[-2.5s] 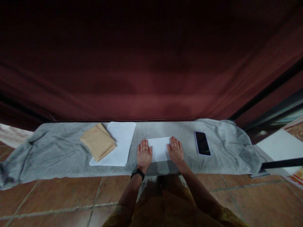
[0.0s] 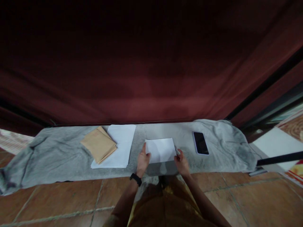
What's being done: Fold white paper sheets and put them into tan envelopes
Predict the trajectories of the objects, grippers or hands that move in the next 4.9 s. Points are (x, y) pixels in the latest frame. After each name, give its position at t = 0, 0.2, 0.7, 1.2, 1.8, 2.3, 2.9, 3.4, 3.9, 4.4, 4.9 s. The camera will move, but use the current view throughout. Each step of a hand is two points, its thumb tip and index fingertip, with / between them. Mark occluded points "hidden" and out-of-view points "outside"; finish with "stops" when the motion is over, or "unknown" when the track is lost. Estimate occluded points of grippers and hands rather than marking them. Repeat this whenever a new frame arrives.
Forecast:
left hand: (148, 154)/(145, 143) (148, 155)/(146, 145) (158, 160)/(159, 150) (153, 157)/(150, 148) (163, 148)/(161, 140) (164, 166)/(164, 155) (163, 172)/(164, 160) (163, 172)/(165, 160) (160, 159)/(160, 151) (157, 150)/(159, 142) (152, 148)/(148, 141)
right hand: (176, 156)/(177, 150) (177, 158)/(176, 151) (160, 159)/(160, 151) (169, 157)/(171, 148) (170, 157)/(171, 148) (170, 157)/(170, 148) (160, 150)/(158, 143) (163, 156)/(159, 149) (163, 155)/(161, 148) (160, 149)/(159, 143) (167, 147)/(170, 140)

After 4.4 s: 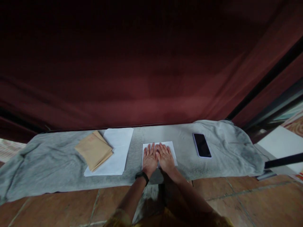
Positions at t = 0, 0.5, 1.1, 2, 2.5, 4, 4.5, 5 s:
left hand: (156, 154)/(157, 146) (150, 152)/(146, 145) (163, 162)/(162, 153) (163, 179)/(163, 166) (163, 178)/(158, 163) (155, 154)/(153, 146) (158, 153)/(156, 145) (151, 155)/(148, 147)
right hand: (158, 153)/(157, 147) (167, 151)/(169, 143) (167, 151)/(170, 143) (161, 156)/(159, 148) (166, 159)/(167, 150) (162, 152)/(163, 144) (164, 152)/(166, 144) (164, 152)/(165, 144)

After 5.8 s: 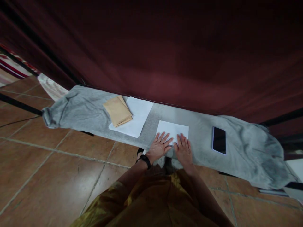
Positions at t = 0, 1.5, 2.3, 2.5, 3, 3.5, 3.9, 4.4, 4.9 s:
left hand: (170, 148)/(173, 140) (169, 147)/(172, 138) (175, 136)/(175, 128) (171, 132)/(171, 125) (169, 130)/(169, 123) (164, 132)/(161, 124) (166, 141)/(167, 131) (169, 150)/(167, 138) (171, 154)/(172, 142)
right hand: (176, 144)/(178, 136) (173, 146)/(173, 138) (174, 148)/(176, 139) (175, 147)/(176, 139) (174, 131)/(175, 125) (182, 136)/(187, 130) (179, 140)/(182, 132) (176, 150)/(180, 140) (177, 150)/(179, 141)

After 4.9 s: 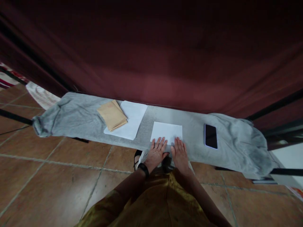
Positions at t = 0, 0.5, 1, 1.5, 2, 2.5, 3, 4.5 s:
left hand: (167, 153)/(167, 142) (166, 154)/(167, 143) (165, 150)/(166, 141) (163, 140)/(162, 131) (164, 132)/(165, 125) (160, 130)/(156, 123) (163, 131)/(157, 123) (163, 133)/(160, 125)
right hand: (172, 149)/(174, 140) (168, 150)/(169, 141) (168, 150)/(170, 141) (172, 147)/(174, 139) (167, 132)/(168, 127) (175, 133)/(179, 127) (170, 133)/(173, 127) (173, 137)/(177, 130)

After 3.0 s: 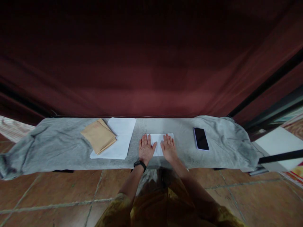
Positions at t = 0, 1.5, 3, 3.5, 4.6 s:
left hand: (155, 143)/(148, 136) (155, 145)/(152, 137) (160, 142)/(160, 135) (161, 152)/(162, 143) (155, 162)/(151, 151)
right hand: (163, 144)/(164, 137) (166, 147)/(169, 139) (164, 142)/(164, 136) (164, 142)/(165, 136) (172, 149)/(173, 141)

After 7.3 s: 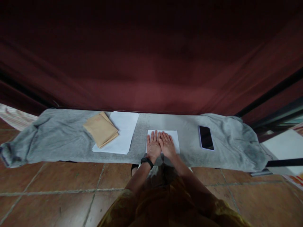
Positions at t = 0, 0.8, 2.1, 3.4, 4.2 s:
folded white paper sheet: (163, 141) (163, 141) (163, 141) (162, 142) (159, 133)
left hand: (159, 142)/(160, 133) (162, 143)/(157, 134) (164, 156)/(165, 145) (167, 156)/(165, 146) (156, 140)/(159, 139)
right hand: (161, 140)/(160, 134) (170, 142)/(173, 134) (164, 150)/(164, 142) (178, 146)/(178, 144) (177, 140)/(176, 137)

